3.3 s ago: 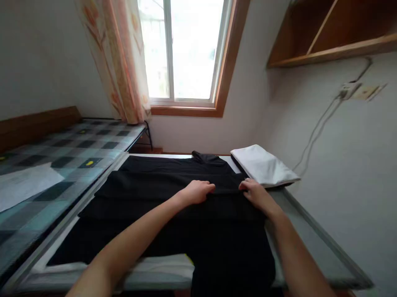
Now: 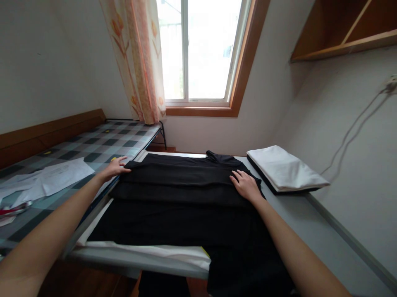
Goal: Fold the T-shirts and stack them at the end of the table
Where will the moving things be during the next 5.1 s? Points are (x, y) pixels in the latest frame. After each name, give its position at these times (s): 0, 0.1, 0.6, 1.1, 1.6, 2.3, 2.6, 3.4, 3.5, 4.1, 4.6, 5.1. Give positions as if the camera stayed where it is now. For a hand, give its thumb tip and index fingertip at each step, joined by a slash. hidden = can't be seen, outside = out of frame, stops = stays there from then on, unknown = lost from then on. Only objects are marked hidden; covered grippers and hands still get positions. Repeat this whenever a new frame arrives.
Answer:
plain black T-shirt: (183, 181) (183, 182) (193, 182) (202, 182) stops
left hand: (133, 171)/(131, 159) (133, 169)/(135, 157) (153, 171)/(158, 159) (192, 174)/(184, 176) (189, 184)/(183, 172) (183, 184)/(184, 177) (186, 184)/(187, 177) (185, 184)/(185, 186) (185, 185)/(186, 187) (188, 187)/(193, 186) (190, 179)/(189, 175) (186, 182)/(186, 178)
right hand: (231, 177)/(232, 172) (231, 177)/(232, 172) (231, 178)/(232, 172) (232, 179)/(232, 173) (233, 178)/(231, 174) (189, 179)/(184, 176) (192, 178)/(187, 169) (195, 178)/(191, 173) (193, 180)/(188, 172) (196, 179)/(190, 168) (207, 173)/(202, 170) (208, 173)/(202, 172)

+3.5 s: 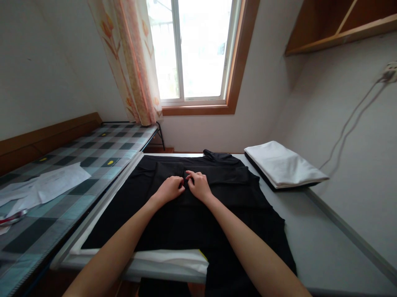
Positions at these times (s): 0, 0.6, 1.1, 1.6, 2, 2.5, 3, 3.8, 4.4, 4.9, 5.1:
left hand: (181, 186)/(183, 188) (185, 188)/(190, 187) (187, 180)/(186, 175) (183, 182)/(183, 179) (187, 177)/(187, 175) (178, 173)/(181, 169) (177, 175)/(178, 166) (192, 179)/(194, 172) (192, 182)/(194, 174) unknown
right hand: (190, 180)/(185, 173) (193, 179)/(187, 168) (204, 172)/(198, 170) (204, 173)/(198, 172) (195, 176)/(190, 178) (180, 194)/(179, 190) (179, 191)/(178, 185) (194, 175)/(190, 175) (197, 176)/(195, 169) (210, 180)/(213, 171) (230, 180)/(233, 172)

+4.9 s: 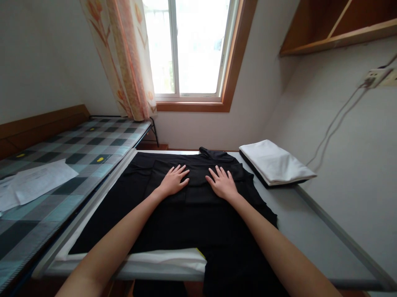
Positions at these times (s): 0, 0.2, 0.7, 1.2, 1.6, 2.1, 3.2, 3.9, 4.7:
plain black T-shirt: (197, 181) (198, 181) (199, 180) (199, 181) (199, 181) (198, 181) (191, 179) (187, 181) (182, 179)
right hand: (206, 177)/(209, 169) (225, 178)/(229, 170) (243, 176)/(248, 181) (237, 177)/(247, 180) (237, 177)/(242, 181) (240, 178)/(243, 179) (202, 161)/(202, 161) (200, 162)/(201, 163) (196, 160)/(196, 160)

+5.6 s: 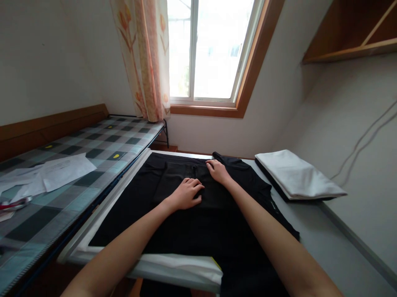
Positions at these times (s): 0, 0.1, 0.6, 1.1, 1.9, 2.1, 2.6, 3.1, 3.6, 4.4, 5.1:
plain black T-shirt: (198, 183) (200, 184) (197, 186) (198, 187) (208, 185) (220, 186) (211, 181) (202, 185) (205, 185) (219, 179) (223, 174)
left hand: (202, 196)/(206, 189) (202, 196)/(205, 190) (195, 183)/(189, 185) (191, 187)/(189, 190) (191, 174)/(189, 173) (203, 196)/(205, 182) (188, 168)/(196, 168) (192, 180)/(190, 169) (193, 181)/(196, 173) (197, 184)/(199, 177) (198, 180)/(199, 163)
right hand: (207, 164)/(204, 163) (208, 170)/(208, 166) (218, 173)/(220, 169) (218, 178)/(223, 181) (233, 176)/(236, 173) (247, 179)/(252, 175) (220, 163)/(215, 158) (204, 183)/(204, 172) (217, 178)/(220, 180) (237, 174)/(242, 169) (238, 176)/(251, 164)

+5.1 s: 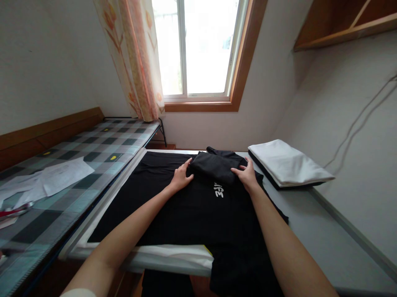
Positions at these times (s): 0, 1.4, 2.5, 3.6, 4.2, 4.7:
left hand: (192, 175)/(192, 159) (192, 169)/(193, 165) (196, 164)/(196, 165) (194, 165)/(196, 163) (187, 160)/(191, 157) (195, 169)/(197, 169)
right hand: (230, 168)/(243, 156) (207, 176)/(206, 170) (208, 176)/(206, 170) (209, 174)/(208, 170) (233, 169)/(235, 170) (226, 167)/(231, 170)

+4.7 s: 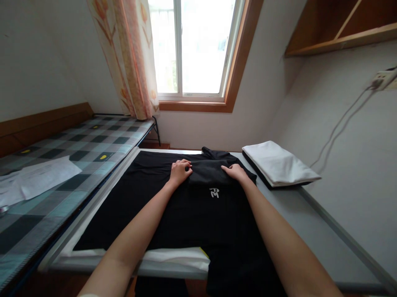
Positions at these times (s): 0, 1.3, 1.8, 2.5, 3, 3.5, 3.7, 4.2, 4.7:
plain black T-shirt: (210, 172) (232, 155) (251, 156) (278, 158) stops
black T-shirt with LIFE print: (187, 205) (187, 205) (187, 205) (187, 205) (190, 199) (188, 182) (190, 175) stops
white T-shirt: (171, 255) (171, 255) (171, 255) (171, 255) (167, 258) (169, 224) (173, 205) (174, 194) (173, 196)
left hand: (190, 169)/(192, 169) (190, 167)/(191, 168) (190, 168)/(191, 170) (191, 169)/(192, 167) (178, 190)/(176, 176) (159, 178)/(155, 167) (161, 170)/(158, 161) (157, 162)/(157, 159) (162, 171)/(158, 165)
right hand: (221, 167)/(226, 171) (244, 149)/(240, 138) unknown

